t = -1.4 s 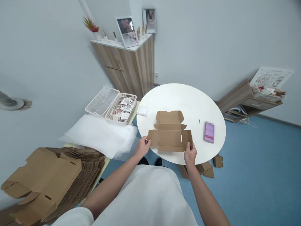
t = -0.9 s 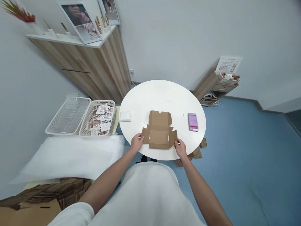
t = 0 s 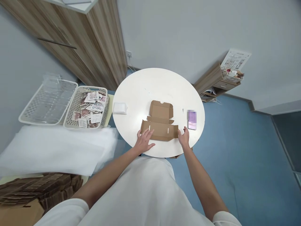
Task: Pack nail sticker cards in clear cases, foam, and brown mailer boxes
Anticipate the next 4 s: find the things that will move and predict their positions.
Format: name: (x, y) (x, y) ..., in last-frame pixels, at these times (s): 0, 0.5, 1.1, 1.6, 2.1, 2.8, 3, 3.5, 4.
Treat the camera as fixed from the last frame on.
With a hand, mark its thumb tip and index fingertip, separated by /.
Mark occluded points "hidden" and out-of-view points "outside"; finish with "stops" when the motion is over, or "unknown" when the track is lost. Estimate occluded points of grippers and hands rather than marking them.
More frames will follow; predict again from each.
brown cardboard mailer box: (160, 124) (161, 121) (159, 122) (157, 127) (154, 128) (153, 133) stops
left hand: (154, 144)/(154, 130) (154, 138)/(157, 127) (154, 136)/(157, 120) (150, 143)/(156, 126) (138, 135)/(135, 127) (139, 138)/(141, 134) (140, 139)/(141, 133) (146, 148)/(144, 128) (149, 149)/(146, 129)
right hand: (179, 130)/(185, 126) (171, 115)/(171, 114) (172, 121)/(170, 123) (160, 145)/(161, 128) (158, 144)/(160, 128) (155, 153)/(156, 132) (155, 152)/(156, 132) (156, 150)/(160, 131) (167, 141)/(166, 137)

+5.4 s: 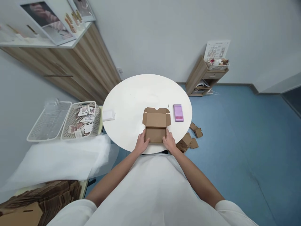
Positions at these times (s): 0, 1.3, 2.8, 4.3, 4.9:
brown cardboard mailer box: (156, 127) (177, 122) (141, 113) (148, 119) (150, 118)
white foam-wrapped packet: (108, 116) (108, 116) (115, 121) (150, 128) (150, 128)
left hand: (148, 138)/(144, 129) (169, 134)/(164, 124) (111, 122)/(109, 120) (138, 130)/(138, 126) (133, 114)/(142, 118)
right hand: (164, 137)/(167, 129) (182, 137)/(187, 127) (113, 122)/(117, 118) (156, 128)/(159, 122) (159, 127)/(159, 117)

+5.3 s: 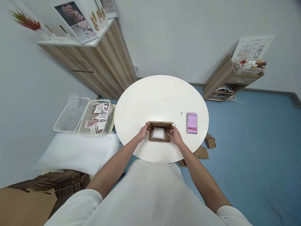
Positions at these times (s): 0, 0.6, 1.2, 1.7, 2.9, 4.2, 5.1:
brown cardboard mailer box: (160, 131) (160, 137) (159, 137) (164, 140) (161, 143) (209, 155) hidden
left hand: (146, 123)/(152, 127) (152, 136)/(149, 129) (153, 147)/(151, 137) (155, 139)/(155, 138) (151, 144)/(151, 138) (199, 160)/(198, 147) (186, 142)/(185, 136)
right hand: (169, 135)/(170, 126) (173, 137)/(173, 129) (168, 148)/(170, 136) (177, 138)/(175, 133) (172, 146)/(174, 140) (217, 167)/(219, 163) (200, 139)/(201, 132)

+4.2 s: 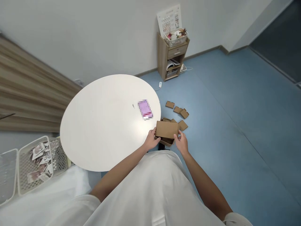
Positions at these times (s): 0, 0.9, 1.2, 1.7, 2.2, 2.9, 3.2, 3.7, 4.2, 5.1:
nail sticker card: hidden hidden hidden hidden hidden hidden hidden (47, 171) (27, 187) (79, 166)
left hand: (160, 139)/(157, 128) (145, 130)/(143, 126) (139, 140)/(138, 137) (117, 156)/(116, 153) (66, 204)/(67, 199) (40, 187)/(39, 184) (52, 173)/(53, 170) (49, 175)/(53, 171) (24, 200)/(9, 197) (72, 175)/(78, 171)
right hand: (175, 135)/(178, 131) (154, 121)/(153, 114) (144, 119)/(145, 112) (128, 131)/(125, 126) (82, 177)/(78, 173) (45, 174)/(45, 173) (55, 168)/(55, 165) (54, 172)/(48, 164) (30, 191)/(27, 180) (77, 172)/(79, 160)

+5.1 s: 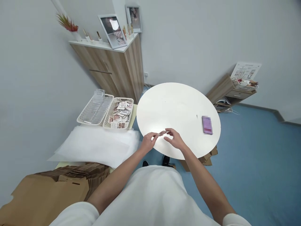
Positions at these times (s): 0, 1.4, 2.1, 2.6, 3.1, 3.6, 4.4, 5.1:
nail sticker card: (162, 133) (176, 131) (151, 128) (150, 127) (145, 120) stops
left hand: (158, 136)/(159, 136) (173, 134)/(171, 132) (147, 131)/(147, 128) (146, 132)/(146, 127) (142, 126)/(141, 121) (141, 126)/(140, 122) (124, 148)/(117, 143) (99, 126)/(96, 123)
right hand: (165, 137)/(165, 129) (181, 127)/(180, 127) (153, 130)/(155, 125) (152, 131)/(155, 126) (147, 125)/(150, 120) (148, 125)/(151, 120) (138, 132)/(139, 131) (109, 112)/(111, 111)

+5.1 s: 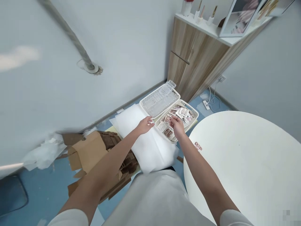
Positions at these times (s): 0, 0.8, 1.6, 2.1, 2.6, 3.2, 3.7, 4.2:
clear plastic case: hidden (163, 93) (165, 119) (184, 183) outside outside outside outside
left hand: (154, 124)/(153, 117) (159, 94)/(161, 88) (161, 117)/(162, 111) (184, 202)/(186, 182) outside/(233, 224) outside outside outside
right hand: (171, 118)/(172, 116) (163, 97)/(168, 93) (168, 123)/(172, 114) (195, 190)/(198, 173) outside outside outside outside

